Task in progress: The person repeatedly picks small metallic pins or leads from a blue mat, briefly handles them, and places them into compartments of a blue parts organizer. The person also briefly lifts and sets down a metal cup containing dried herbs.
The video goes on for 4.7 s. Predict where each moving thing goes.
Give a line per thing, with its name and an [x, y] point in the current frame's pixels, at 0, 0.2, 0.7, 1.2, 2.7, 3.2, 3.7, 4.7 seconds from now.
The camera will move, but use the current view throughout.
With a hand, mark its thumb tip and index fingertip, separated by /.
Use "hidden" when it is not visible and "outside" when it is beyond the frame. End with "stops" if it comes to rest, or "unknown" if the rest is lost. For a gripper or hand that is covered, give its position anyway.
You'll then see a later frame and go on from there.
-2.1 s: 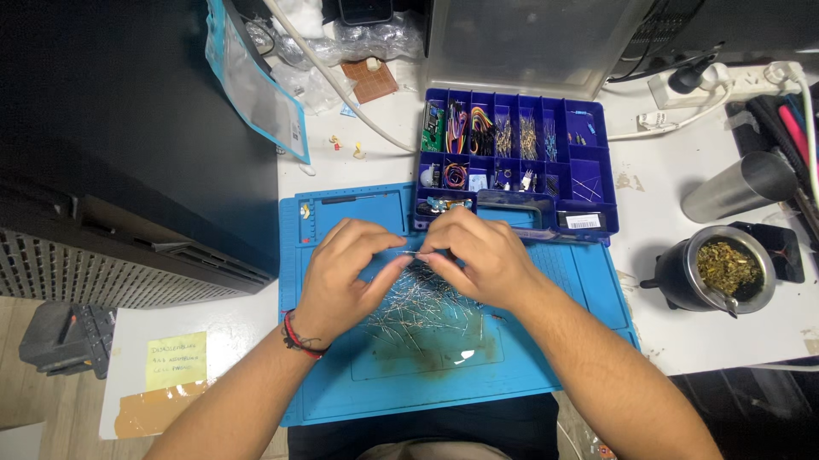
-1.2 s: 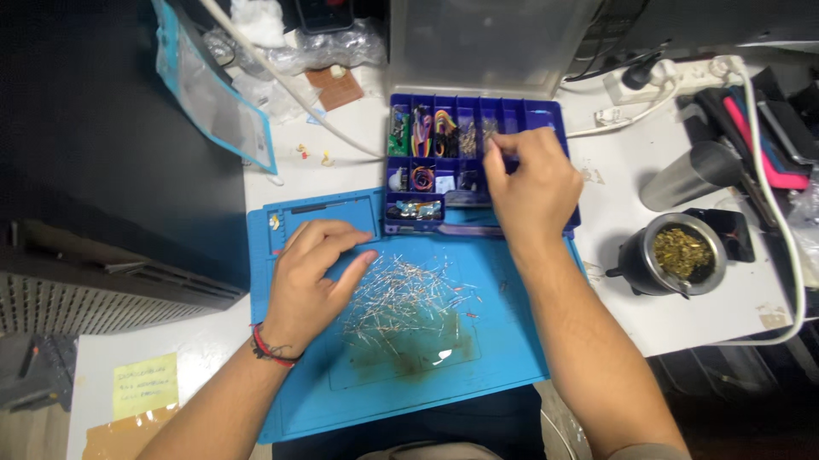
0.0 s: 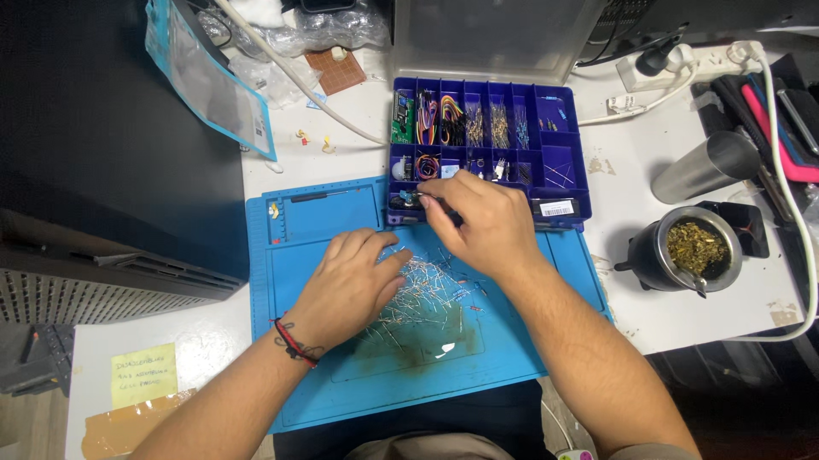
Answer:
left hand: [403, 279]/[406, 257] [398, 278]/[394, 269] [383, 264]/[382, 267] [376, 249]/[379, 251] [385, 254]/[388, 248] [377, 249]/[383, 248] [375, 247]/[379, 245] [383, 254]/[385, 250]
right hand: [425, 196]/[421, 190] [420, 201]/[416, 196] [405, 226]/[403, 219] [399, 248]/[401, 242] [396, 248]/[399, 251] [396, 242]/[398, 248] [386, 261]/[389, 245] [391, 249]/[397, 247]

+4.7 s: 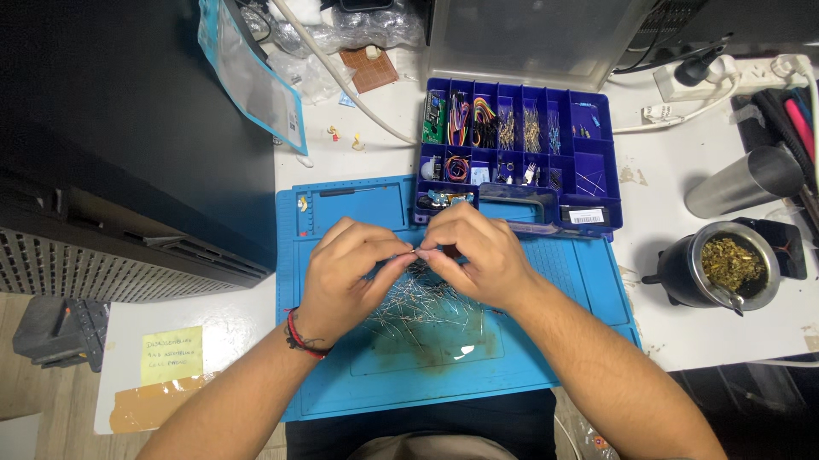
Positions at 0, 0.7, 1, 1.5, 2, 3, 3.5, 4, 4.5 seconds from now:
small resistor with wire leads: [416, 250] [416, 253] [415, 250] [416, 251] [415, 253] [413, 248] [417, 244] [515, 142] hidden
left hand: [411, 253]/[413, 249] [406, 253]/[411, 254] [404, 251]/[408, 249] [405, 250]/[410, 247] [406, 254]/[411, 246] [402, 249]/[410, 246] [397, 245]/[408, 241] [407, 249]/[406, 225] [395, 254]/[397, 246]
right hand: [419, 248]/[425, 247] [421, 251]/[424, 253] [418, 246]/[421, 250] [419, 248]/[421, 251] [416, 248]/[419, 253] [418, 244]/[420, 247] [425, 237]/[423, 242] [526, 148]/[525, 153] [512, 151]/[514, 120]

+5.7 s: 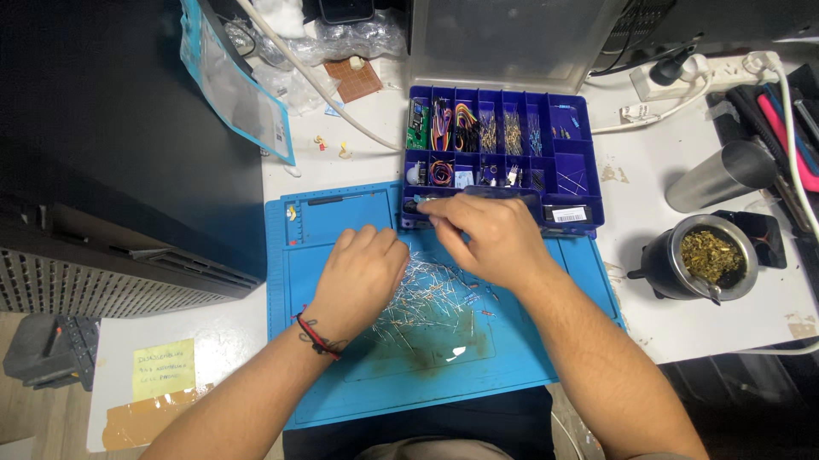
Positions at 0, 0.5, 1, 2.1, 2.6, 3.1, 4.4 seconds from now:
small resistor with wire leads: hidden [401, 253] [401, 253] [472, 166] hidden hidden hidden
left hand: [406, 255]/[396, 259] [394, 254]/[393, 261] [392, 255]/[396, 251] [372, 237]/[375, 235] [395, 255]/[395, 249] [393, 281]/[391, 267] [388, 261]/[387, 264]
right hand: [434, 213]/[423, 211] [414, 251]/[410, 247] [411, 250]/[408, 249] [478, 171]/[484, 181] [499, 147]/[512, 141] [465, 173]/[467, 171] [410, 256]/[409, 248]

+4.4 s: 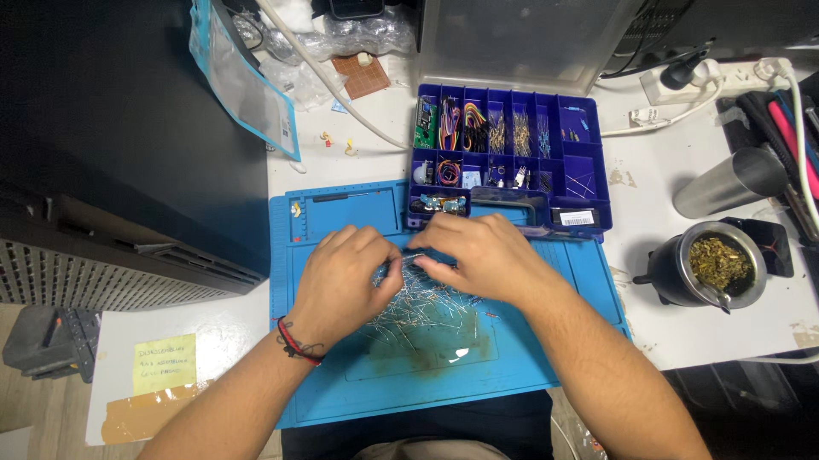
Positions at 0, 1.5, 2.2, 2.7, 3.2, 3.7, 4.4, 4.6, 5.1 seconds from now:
left hand: [393, 260]/[392, 263] [396, 251]/[394, 252] [400, 254]/[409, 252] [407, 260]/[411, 249] [406, 259]/[409, 250] [405, 256]/[404, 250] [403, 257]/[405, 257] [404, 258]/[405, 256] [405, 255]/[408, 251]

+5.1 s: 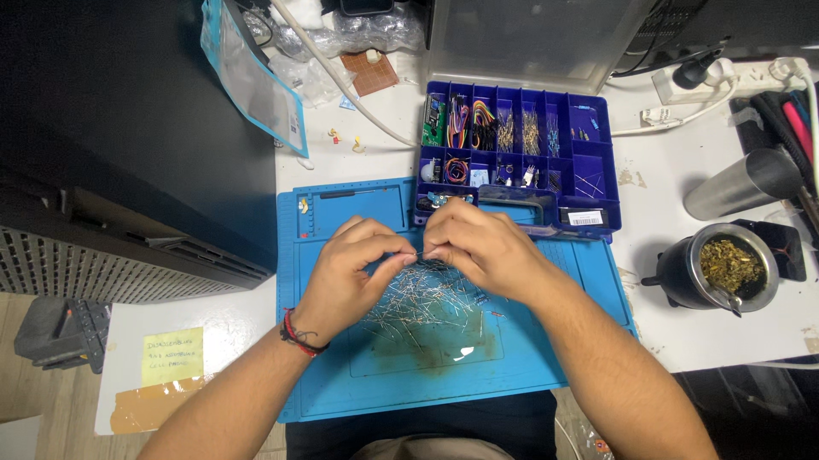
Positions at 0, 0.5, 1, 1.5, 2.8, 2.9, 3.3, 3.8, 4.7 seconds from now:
small resistor with wire leads: [420, 254] [416, 252] [414, 249] [416, 251] [467, 187] [504, 147] [529, 126] hidden hidden
left hand: [411, 252]/[414, 248] [409, 252]/[412, 248] [407, 252]/[412, 248] [406, 253]/[417, 249] [397, 238]/[396, 225] [399, 240]/[399, 228] [406, 250]/[408, 239] [398, 260]/[401, 252] [394, 259]/[391, 259]
right hand: [426, 246]/[428, 250] [419, 246]/[417, 247] [419, 245]/[419, 246] [421, 244]/[419, 247] [473, 186]/[474, 190] [508, 154]/[506, 151] [527, 136]/[538, 115] [520, 153]/[552, 152] [440, 216]/[436, 208]

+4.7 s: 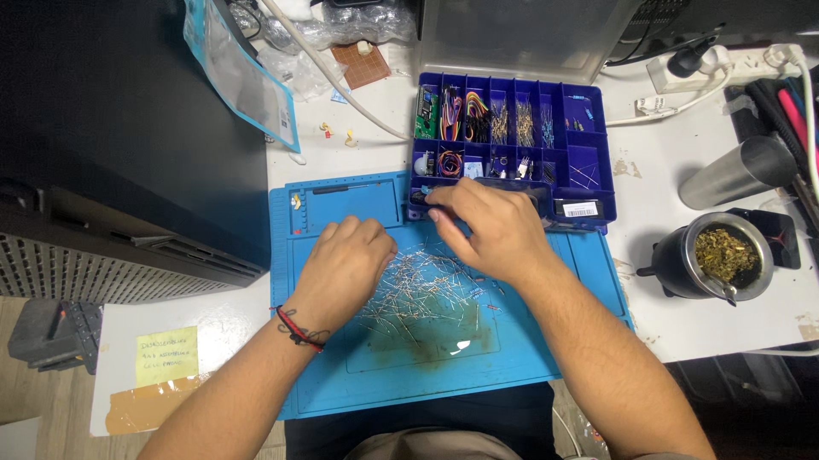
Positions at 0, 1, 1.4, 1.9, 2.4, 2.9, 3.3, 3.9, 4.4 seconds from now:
left hand: [389, 253]/[386, 253] [396, 248]/[394, 250] [401, 252]/[407, 241] [405, 248]/[406, 244] [402, 251]/[408, 244] [400, 250]/[404, 248] [399, 250]/[403, 252] [399, 243]/[407, 241] [398, 243]/[404, 241]
right hand: [435, 209]/[430, 201] [419, 251]/[425, 244] [418, 240]/[420, 240] [417, 240]/[416, 239] stops

